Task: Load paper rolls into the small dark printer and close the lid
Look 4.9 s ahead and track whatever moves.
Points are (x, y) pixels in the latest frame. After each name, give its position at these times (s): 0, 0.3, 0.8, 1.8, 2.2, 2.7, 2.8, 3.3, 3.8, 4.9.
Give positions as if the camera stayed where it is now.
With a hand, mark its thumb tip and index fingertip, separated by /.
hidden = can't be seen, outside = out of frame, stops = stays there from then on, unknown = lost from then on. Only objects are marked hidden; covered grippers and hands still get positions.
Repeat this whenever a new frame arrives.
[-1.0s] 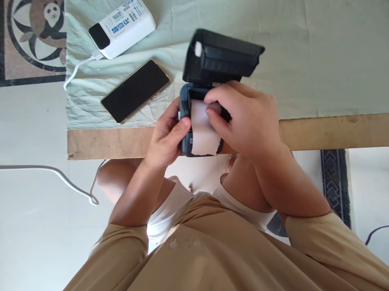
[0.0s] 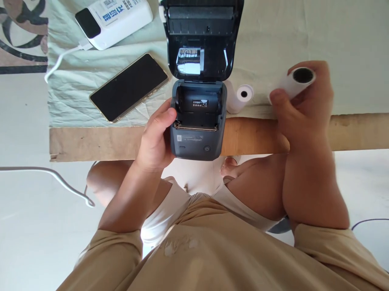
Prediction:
small dark label printer: (199, 115) (204, 115) (204, 116) (204, 117) (204, 117) (204, 117) (204, 117) (202, 118) (202, 118) (207, 116)
thin paper roll with wide black core: (293, 84) (277, 86) stops
white paper roll with narrow core: (241, 96) (241, 96) (236, 98) (245, 104) (243, 99) (251, 102) (249, 103) (237, 103) (207, 112) (210, 133)
left hand: (159, 95)/(192, 105) (177, 108)/(193, 103) (179, 108)/(197, 99) (180, 110)/(192, 105) (188, 113)/(196, 102) (188, 115)/(195, 104) (188, 116)/(195, 105) (185, 113)/(193, 101) (184, 120)/(194, 101) (207, 144)/(191, 97)
right hand: (268, 97)/(284, 81) (268, 99)/(283, 67) (232, 111)/(220, 87) (244, 98)/(238, 89) (242, 91)/(239, 92) (245, 92)/(241, 85) (242, 94)/(238, 84) (223, 123)/(242, 87) (215, 112)/(207, 124) (231, 110)/(227, 92)

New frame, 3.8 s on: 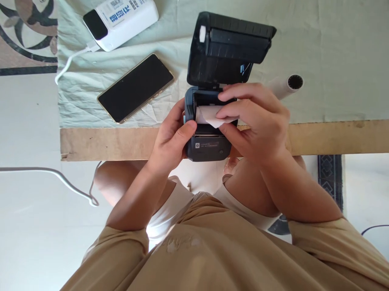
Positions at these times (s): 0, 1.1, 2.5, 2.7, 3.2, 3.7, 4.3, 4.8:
white paper roll with narrow core: (214, 115) (216, 135) (214, 151) (208, 149) (203, 152) (206, 147) (218, 131) (224, 131)
left hand: (191, 123)/(201, 104) (213, 146)/(198, 99) (184, 111)/(210, 107) (169, 103)/(202, 111) (163, 97)/(184, 121) (163, 68)/(193, 85) (203, 122)/(211, 123) (204, 124)/(210, 119)
right hand: (222, 115)/(214, 127) (239, 114)/(236, 96) (222, 140)/(222, 90) (216, 142)/(216, 87) (212, 155)/(216, 79) (221, 147)/(228, 85) (227, 119)/(222, 120) (224, 141)/(220, 118)

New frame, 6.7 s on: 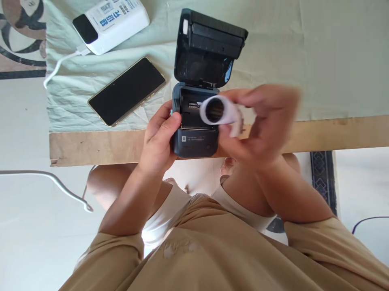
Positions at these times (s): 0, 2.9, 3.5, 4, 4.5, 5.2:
small dark label printer: (197, 116) (199, 125) (197, 125) (197, 127) (196, 126) (190, 119)
thin paper roll with wide black core: (220, 111) (193, 153) (188, 157) (202, 130) (326, 93) (274, 73)
left hand: (174, 102)/(187, 111) (188, 131)/(191, 103) (168, 107)/(185, 112) (180, 114)/(198, 104) (179, 113)/(187, 114) (170, 108)/(178, 112)
right hand: (230, 122)/(237, 98) (207, 135)/(202, 96) (203, 148)/(213, 100) (215, 120)/(210, 116) (321, 116)/(328, 64) (271, 89)/(282, 65)

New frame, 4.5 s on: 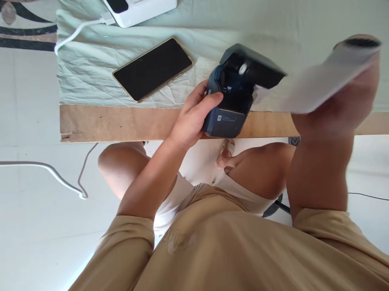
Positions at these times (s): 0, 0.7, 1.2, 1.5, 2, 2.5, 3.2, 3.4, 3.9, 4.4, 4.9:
small dark label printer: (231, 99) (224, 94) (227, 92) (233, 90) (228, 93) (226, 98) (229, 96) (228, 96) (229, 97) (233, 99) (233, 98)
thin paper roll with wide black core: (343, 65) (284, 64) (289, 62) stops
white paper roll with narrow core: (260, 95) (260, 95) (260, 95) (260, 95) (248, 86) (247, 92) (260, 76) (259, 78) (266, 72) (235, 91) (228, 95)
left hand: (222, 84)/(222, 89) (209, 82)/(213, 87) (214, 85)/(219, 86) (220, 73)/(224, 81) (213, 75)/(223, 80) (208, 86)/(219, 85) (215, 81)/(220, 80) (214, 82)/(219, 80) (219, 86)/(217, 81) (222, 87)/(222, 83) (226, 88)/(222, 82)
right hand: (334, 85)/(332, 55) (275, 83)/(286, 62) unknown

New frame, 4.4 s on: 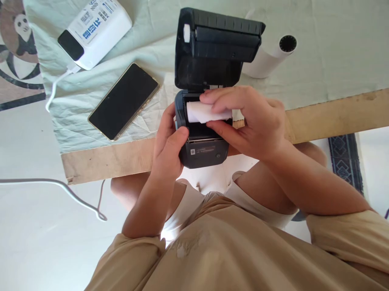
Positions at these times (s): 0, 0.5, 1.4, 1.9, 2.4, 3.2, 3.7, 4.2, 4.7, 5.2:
white paper roll with narrow core: (208, 112) (205, 113) (213, 122) (208, 129) (213, 134) (216, 156) (213, 156) (206, 156) (207, 134) (211, 128)
left hand: (179, 120)/(188, 106) (185, 120)/(189, 105) (191, 128)/(193, 105) (195, 137)/(187, 103) (204, 150)/(184, 98) (208, 169)/(180, 95) (195, 139)/(182, 97) (151, 115)/(187, 113) (173, 121)/(195, 114) (181, 131)/(200, 113)
right hand: (212, 115)/(204, 116) (221, 110)/(212, 101) (234, 110)/(224, 112) (217, 150)/(208, 165) (273, 95)/(286, 17) (223, 139)/(218, 109) (214, 138)/(211, 92) (206, 150)/(205, 85) (226, 118)/(242, 90) (214, 129)/(210, 121)

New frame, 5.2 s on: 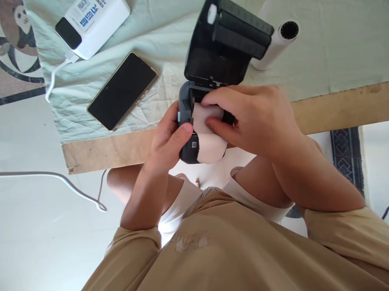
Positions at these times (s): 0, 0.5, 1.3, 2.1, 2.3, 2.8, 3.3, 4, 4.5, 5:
small dark label printer: (205, 117) (192, 113) (193, 114) (192, 116) (193, 116) (195, 116) (195, 116) (196, 119) (197, 119) (200, 120)
thin paper roll with wide black core: (277, 42) (277, 42) (277, 42) (328, 11) (330, 26) (248, 82) (226, 95) (210, 110) (199, 124) (203, 126)
white paper roll with narrow core: (208, 118) (291, 59) (250, 84) stops
left hand: (177, 120)/(196, 103) (164, 108)/(177, 94) (166, 107)/(177, 95) (166, 113)/(176, 94) (168, 113)/(177, 93) (169, 114)/(179, 93) (171, 115)/(178, 95) (173, 117)/(179, 96) (168, 121)/(180, 98) (193, 143)/(178, 96)
right hand: (211, 119)/(207, 112) (297, 71)/(261, 49) (229, 103)/(240, 79) (320, 33)/(322, 4) (352, 15)/(325, 11) (218, 118)/(217, 61) (223, 121)/(230, 40) (219, 111)/(216, 111) (209, 126)/(208, 137) (229, 106)/(235, 45)

